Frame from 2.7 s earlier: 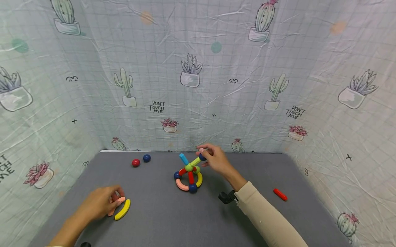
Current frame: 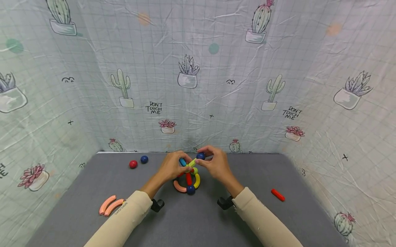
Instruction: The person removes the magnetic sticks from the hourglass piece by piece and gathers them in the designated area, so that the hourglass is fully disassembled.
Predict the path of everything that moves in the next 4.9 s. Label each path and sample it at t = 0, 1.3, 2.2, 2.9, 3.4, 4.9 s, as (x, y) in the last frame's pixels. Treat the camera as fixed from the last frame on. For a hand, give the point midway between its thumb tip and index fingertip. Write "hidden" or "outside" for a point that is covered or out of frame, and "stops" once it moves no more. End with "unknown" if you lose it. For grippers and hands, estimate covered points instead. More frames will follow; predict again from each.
dark blue magnetic ball: (200, 156) (197, 156) (152, 149) (125, 160) (124, 165) (124, 166)
left hand: (190, 167) (196, 156) (152, 149) (124, 159) (123, 165) (189, 166)
right hand: (195, 156) (193, 155) (192, 159) (190, 162) stops

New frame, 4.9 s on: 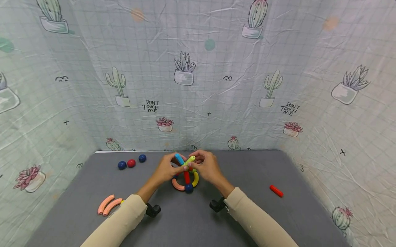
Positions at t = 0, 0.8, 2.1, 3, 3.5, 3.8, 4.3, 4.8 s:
lime green magnetic stick: (190, 161) (200, 159) (258, 175) (261, 181) stops
light blue magnetic stick: (179, 159) (179, 159) (179, 159) (179, 159) (177, 157) (177, 158) (186, 157) (214, 159)
right hand: (187, 161) (195, 161) (257, 177) (197, 159) (174, 158) (174, 159) (183, 155) (212, 159)

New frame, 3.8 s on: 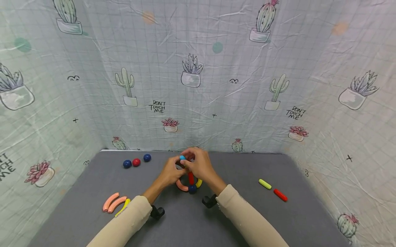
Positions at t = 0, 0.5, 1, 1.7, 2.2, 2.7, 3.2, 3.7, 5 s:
light blue magnetic stick: (183, 158) (191, 158) (219, 161) (251, 176) stops
red magnetic stick: (191, 178) (191, 178) (191, 178) (191, 178) (194, 179) (199, 180) (199, 182) stops
pink curved magnetic stick: (181, 187) (181, 187) (181, 187) (181, 187) (184, 190) (192, 193) stops
dark blue magnetic ball: (192, 189) (192, 189) (192, 189) (192, 189) (197, 189) (204, 189) stops
left hand: (188, 167) (191, 166) (191, 166) (191, 166) (192, 168) (194, 172) (194, 173) (195, 172) (190, 170)
right hand: (179, 159) (189, 155) (216, 161) (248, 175) (236, 173) (198, 173) (191, 175) stops

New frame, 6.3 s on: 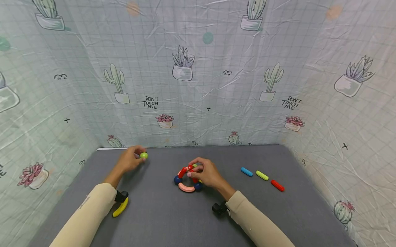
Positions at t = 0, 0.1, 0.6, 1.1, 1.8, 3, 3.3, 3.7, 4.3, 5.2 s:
red magnetic stick: (195, 180) (195, 180) (195, 180) (195, 180) (194, 176) (219, 170) (234, 172) (246, 176) stops
red magnetic ball: (128, 154) (128, 153) (126, 149) (122, 148) stops
left hand: (144, 156) (142, 157) (144, 159) (168, 165) (180, 179) stops
right hand: (187, 171) (187, 170) (187, 170) (187, 170) (193, 180) (220, 173) (234, 175) (247, 179) (220, 171) (188, 169)

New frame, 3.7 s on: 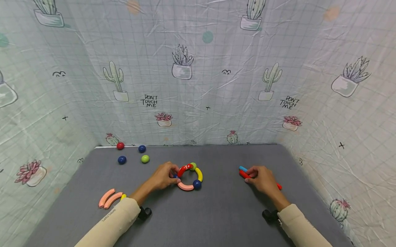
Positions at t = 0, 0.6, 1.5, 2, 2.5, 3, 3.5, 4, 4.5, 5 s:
red magnetic stick: (190, 166) (190, 166) (190, 165) (194, 163) (221, 158) (247, 157) (252, 165) stops
right hand: (245, 178) (218, 169) (187, 167) (191, 166) (220, 161) (246, 160) (253, 165) (227, 162) (185, 171) (179, 171)

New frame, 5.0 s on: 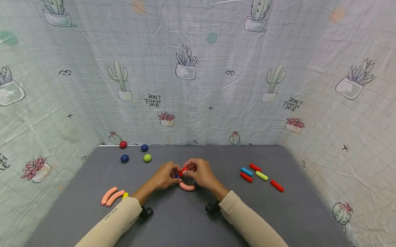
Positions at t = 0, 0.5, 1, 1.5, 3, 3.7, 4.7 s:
red magnetic stick: (183, 171) (192, 167) (234, 162) (263, 164) (263, 169) stops
dark blue magnetic ball: (177, 176) (177, 176) (177, 176) (177, 176) (180, 174) (179, 168) (178, 166)
left hand: (180, 178) (181, 179) (181, 179) (181, 179) (182, 175) (181, 169) (189, 193)
right hand: (182, 171) (192, 166) (232, 159) (259, 164) (183, 187) (184, 189) (194, 185)

